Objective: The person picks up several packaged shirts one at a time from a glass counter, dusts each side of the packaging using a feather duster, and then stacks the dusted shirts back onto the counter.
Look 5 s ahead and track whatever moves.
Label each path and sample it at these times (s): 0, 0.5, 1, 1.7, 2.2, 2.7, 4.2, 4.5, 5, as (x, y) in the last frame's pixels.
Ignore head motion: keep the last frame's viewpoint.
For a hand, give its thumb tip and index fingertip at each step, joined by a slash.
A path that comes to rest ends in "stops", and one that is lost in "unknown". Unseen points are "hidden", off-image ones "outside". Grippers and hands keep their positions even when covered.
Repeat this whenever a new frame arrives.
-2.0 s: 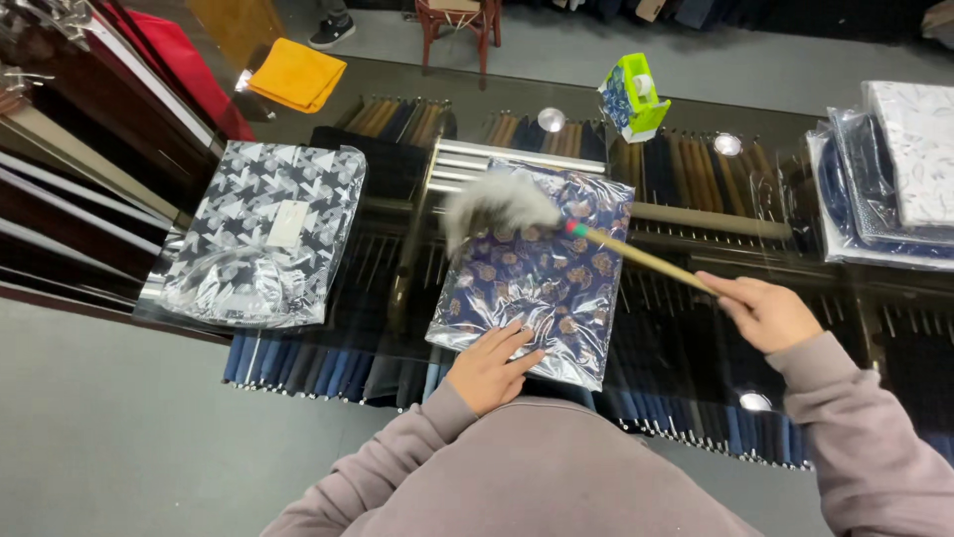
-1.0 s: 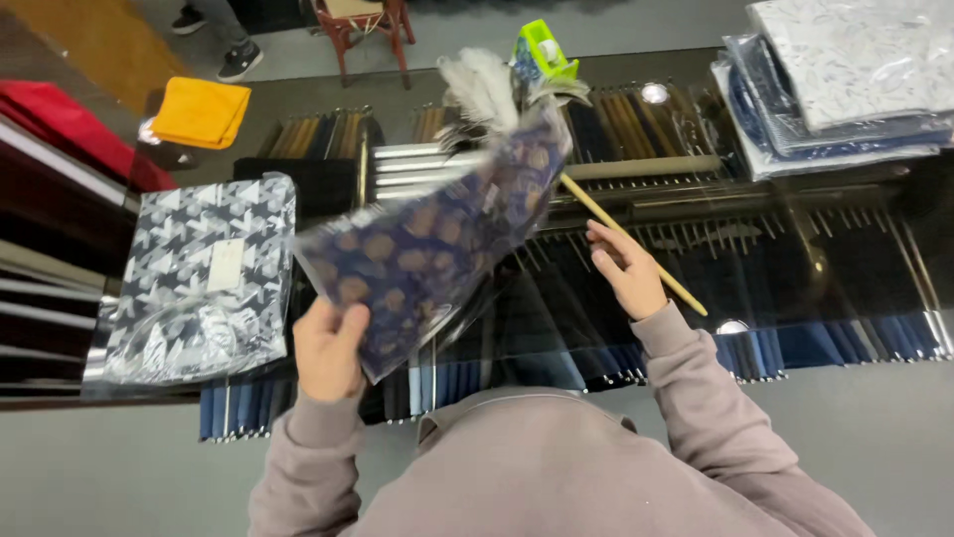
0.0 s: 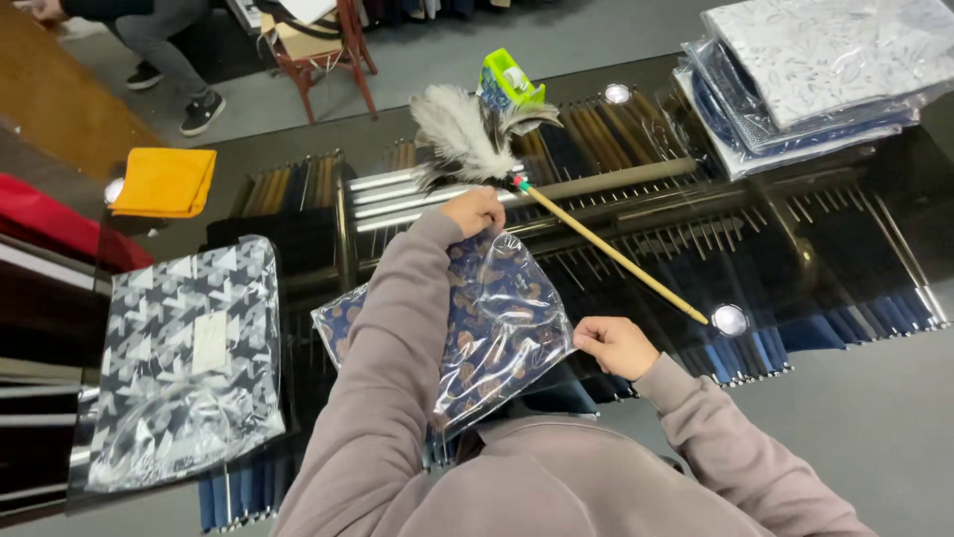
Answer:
packaged navy floral shirt: (455, 321) (457, 325) (458, 329) (433, 313) (493, 329) (486, 313) (776, 58) stops
left hand: (490, 220)/(497, 230) (491, 208)/(486, 218) (415, 229)/(423, 216) (396, 394)/(363, 363) (403, 278)/(404, 272) (403, 236)/(397, 234) (765, 26)/(725, 40) (734, 138)/(737, 160) (723, 340)/(712, 360)
right hand: (579, 341)/(577, 349) (584, 336)/(582, 347) (582, 312)/(575, 306) (532, 243)/(533, 220) (586, 404)/(580, 421) (584, 354)/(586, 373) outside outside (768, 255)/(772, 267)

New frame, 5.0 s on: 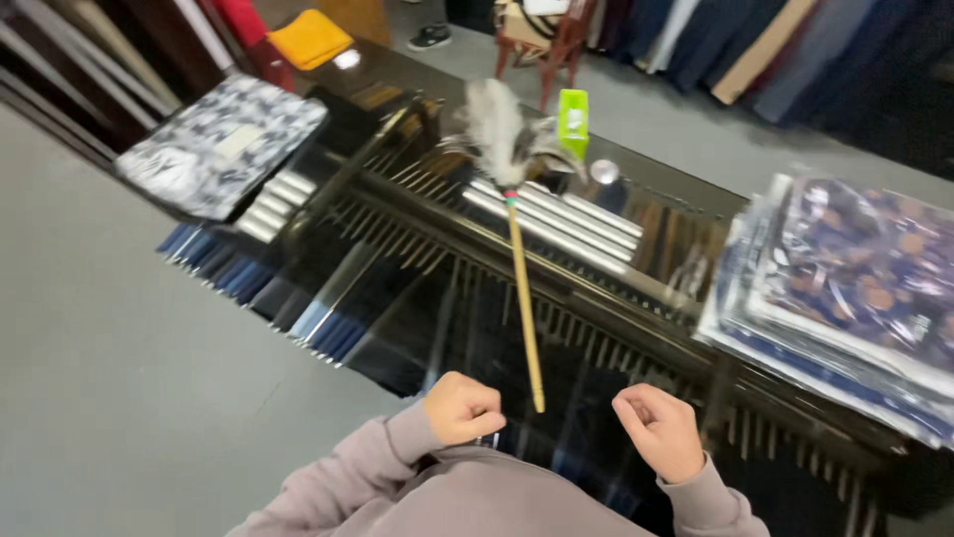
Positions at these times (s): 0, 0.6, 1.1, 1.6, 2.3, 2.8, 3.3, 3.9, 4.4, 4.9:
feather duster with wooden handle: (511, 201) (511, 201) (511, 201) (511, 201) (511, 201) (511, 201) (511, 201) (511, 201) (511, 207) (501, 140)
packaged black-and-white geometric shirt: (224, 146) (224, 146) (276, 164) (398, 231) (393, 247) (380, 253) (377, 254) (397, 262) (384, 261) (398, 246)
left hand: (501, 416)/(483, 424) (284, 368)/(263, 377) (200, 313)/(178, 327) (264, 165)/(270, 167) (278, 135)/(294, 136) (263, 140)/(268, 137) (258, 132)/(265, 142) (283, 143)/(292, 150) (262, 161)/(284, 159) (266, 188)/(270, 168)
right hand: (620, 399)/(619, 415) (324, 286)/(321, 283) (265, 193)/(267, 203) (422, 184)/(431, 180) (411, 186)/(412, 179) (385, 181)/(385, 175) (374, 180)/(373, 173) (389, 178)/(390, 172) (488, 229)/(510, 222) (497, 288)/(489, 266)

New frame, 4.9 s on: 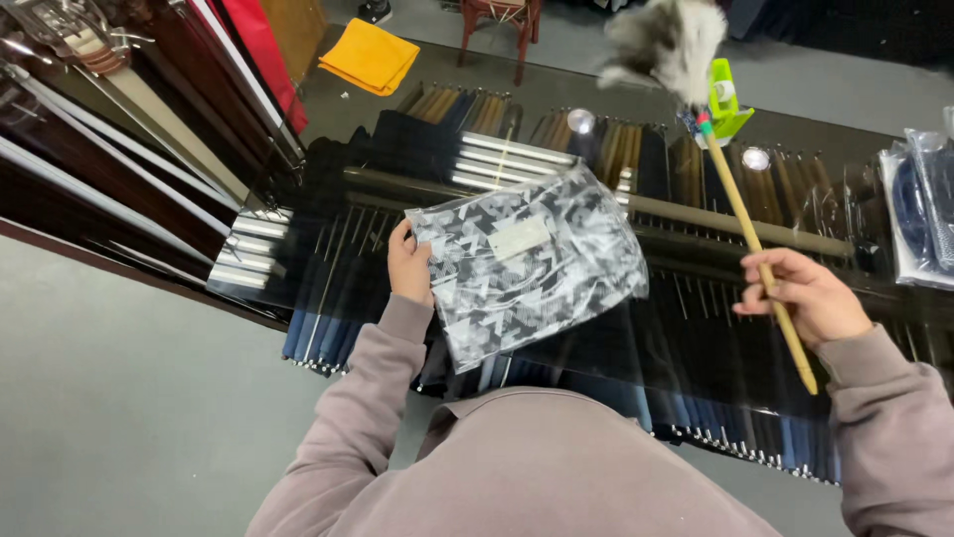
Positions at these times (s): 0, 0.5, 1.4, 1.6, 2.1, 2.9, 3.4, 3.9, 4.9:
feather duster with wooden handle: (705, 127) (538, 199) (578, 171) (582, 159) (506, 285) (620, 303) (711, 257) (693, 298) (699, 253)
packaged black-and-white geometric shirt: (525, 261) (539, 261) (540, 262) (541, 260) (548, 254) (543, 253) (539, 254) (510, 222) (518, 223)
left hand: (427, 245)/(412, 220) (439, 276)/(440, 259) (398, 263)/(438, 251) (386, 265)/(437, 252) (384, 262)/(439, 252) (415, 259)/(441, 250) (452, 272)/(439, 251) (424, 171)/(426, 175) (428, 163)/(428, 155)
right hand: (772, 287)/(749, 266) (747, 171)/(719, 193) (733, 191)/(703, 182) (720, 180)/(693, 184) (694, 249)/(664, 244) (854, 351)/(814, 338) (927, 342)/(884, 332) (925, 282)/(891, 287) (905, 229)/(878, 239)

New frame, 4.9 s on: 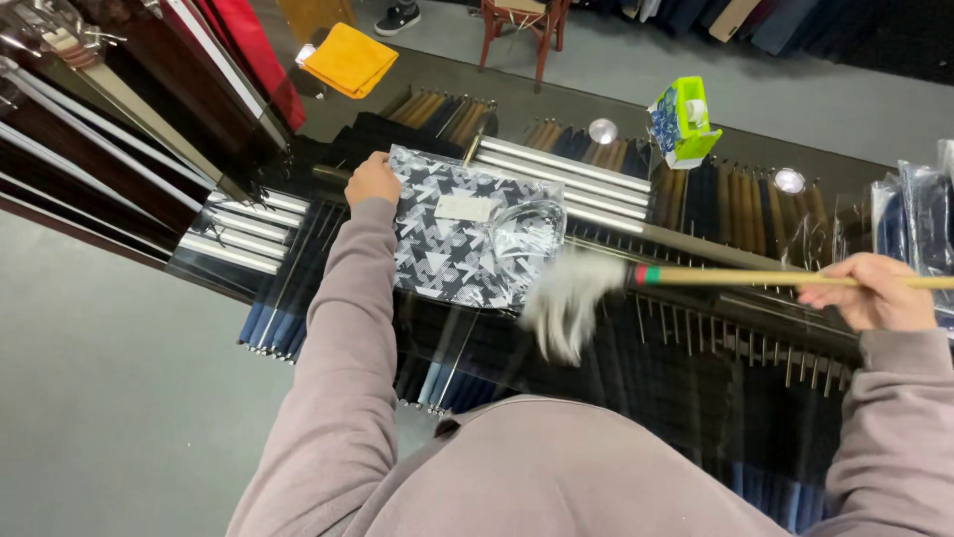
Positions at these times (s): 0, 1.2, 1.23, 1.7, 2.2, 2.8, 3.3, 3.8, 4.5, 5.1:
feather duster with wooden handle: (648, 276) (670, 214) (670, 214) (670, 214) (670, 214) (670, 214) (670, 214) (670, 214) (679, 223) (618, 232)
packaged black-and-white geometric shirt: (474, 231) (480, 232) (480, 231) (482, 241) (473, 293) (484, 290) (483, 295) (482, 291) (467, 290) (474, 285)
left hand: (384, 167)/(388, 159) (390, 168)/(392, 163) (390, 168)/(392, 163) (397, 168)/(398, 163) (440, 184)/(440, 186) (550, 202)/(545, 219) (555, 203)/(541, 214) (556, 200)/(546, 212) (427, 296)/(408, 264) (412, 305)/(405, 264)
right hand: (848, 270)/(821, 278) (545, 310)/(551, 304) (545, 309)/(549, 303) (537, 324)/(534, 332) (578, 333)/(572, 341) (578, 342)/(574, 354) (577, 347)/(574, 360) (573, 350)/(575, 362) (728, 329)/(730, 317) (730, 290)/(710, 276)

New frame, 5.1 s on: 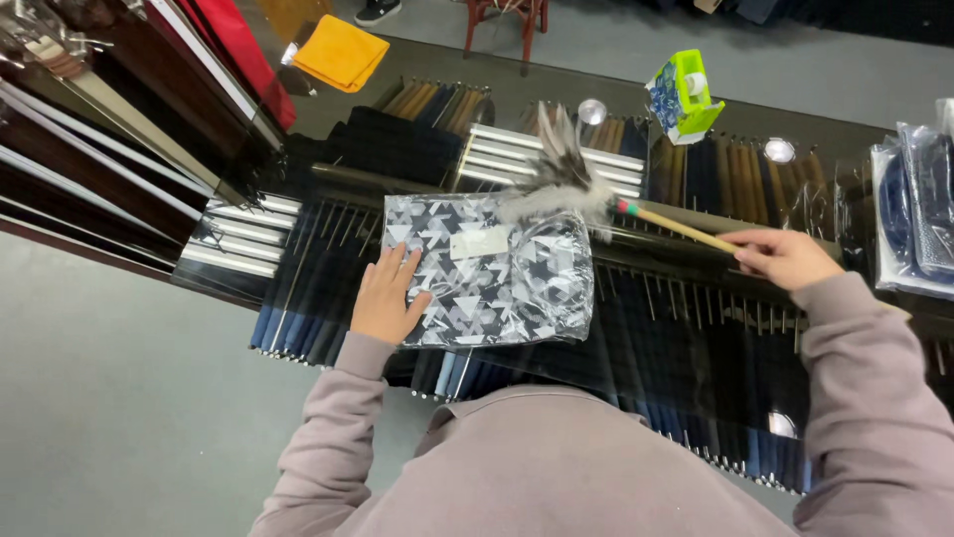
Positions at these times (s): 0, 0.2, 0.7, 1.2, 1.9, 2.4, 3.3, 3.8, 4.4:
feather duster with wooden handle: (629, 207) (643, 221) (693, 256) (541, 185) (736, 217) (616, 281) (654, 170) (655, 221) (655, 221)
packaged black-and-white geometric shirt: (489, 268) (481, 250) (479, 237) (482, 236) (533, 150) (487, 248) (479, 241) (483, 266) (492, 348)
left hand: (428, 292)/(417, 252) (421, 270)/(410, 231) (415, 252)/(414, 213) (388, 237)/(408, 209) (440, 166)/(462, 160) (480, 352)/(478, 341) (481, 355)/(482, 326) (455, 340)/(480, 328) (386, 307)/(388, 296)
right hand: (744, 258)/(723, 246) (757, 283)/(734, 263) (828, 317)/(809, 290) (657, 229)/(637, 212) (793, 332)/(787, 309) (754, 311)/(729, 291) (706, 278)/(706, 251) (648, 321)/(657, 293) (593, 413)/(622, 375)

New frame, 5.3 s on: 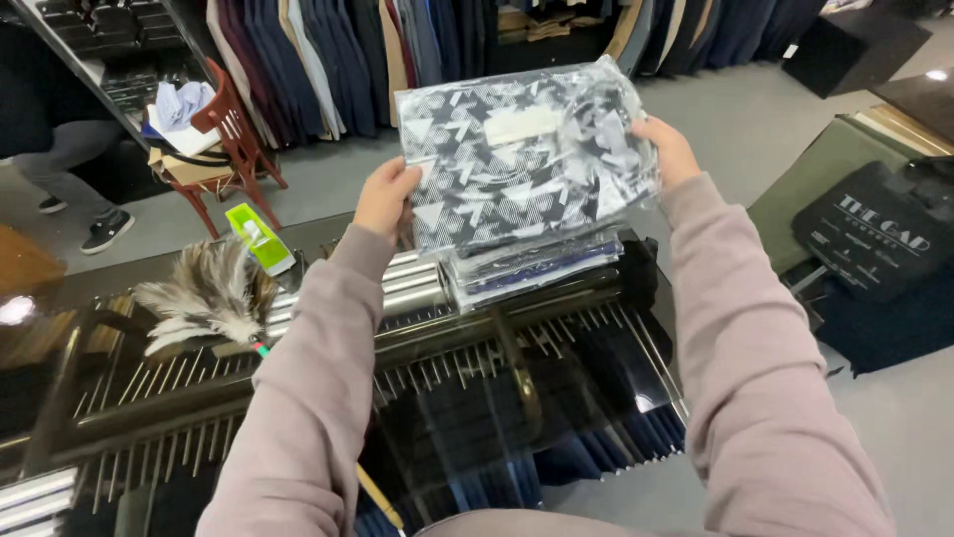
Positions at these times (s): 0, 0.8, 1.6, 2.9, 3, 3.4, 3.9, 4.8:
packaged black-and-white geometric shirt: (525, 157) (534, 174) (469, 233) (466, 241) (472, 245) (569, 290) outside outside
stack of packaged shirts: (537, 272) (536, 263) (499, 321) (492, 341) (496, 345) (546, 406) outside outside
left hand: (418, 175)/(415, 163) (413, 273)/(413, 271) (366, 267)/(397, 271) (398, 258)/(410, 265) (407, 258)/(414, 267) (573, 286)/(565, 280) outside outside
right hand: (620, 126)/(622, 114) (633, 143)/(597, 158) (610, 225)/(586, 229) (548, 231)/(533, 228) (560, 259)/(543, 224) (652, 297)/(625, 295) outside outside

